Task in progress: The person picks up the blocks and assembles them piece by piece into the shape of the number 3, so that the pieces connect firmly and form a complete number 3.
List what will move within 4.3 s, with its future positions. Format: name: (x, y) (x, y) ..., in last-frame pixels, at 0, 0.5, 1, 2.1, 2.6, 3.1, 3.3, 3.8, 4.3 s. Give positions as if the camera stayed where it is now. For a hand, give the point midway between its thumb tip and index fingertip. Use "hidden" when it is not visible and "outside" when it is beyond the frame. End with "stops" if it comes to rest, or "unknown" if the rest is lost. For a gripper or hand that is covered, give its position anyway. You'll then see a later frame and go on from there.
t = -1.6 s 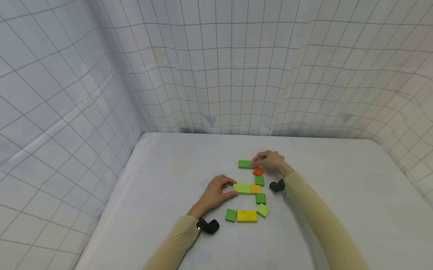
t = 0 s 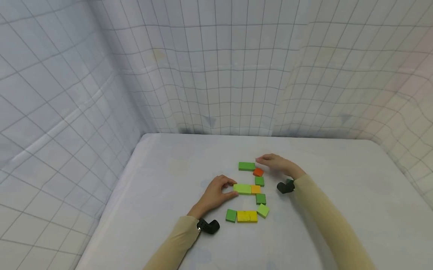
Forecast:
dark green square block: (291, 185) (291, 185) (290, 183) (265, 159) (255, 155) (241, 152) (237, 154) (232, 158) (232, 162)
right hand: (251, 160) (279, 173) (285, 184) (259, 160) (250, 155) (236, 152) (231, 153) (228, 158) (228, 161)

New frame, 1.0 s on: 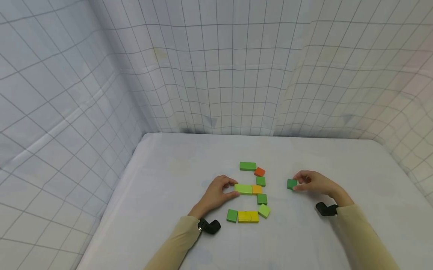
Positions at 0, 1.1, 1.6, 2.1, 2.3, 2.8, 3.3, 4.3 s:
dark green square block: (292, 184) (266, 159) (257, 155) (243, 152) (238, 154) (233, 158) (234, 162) (235, 165)
right hand: (287, 184) (261, 160) (252, 155) (238, 152) (233, 154) (229, 158) (229, 161) (230, 164)

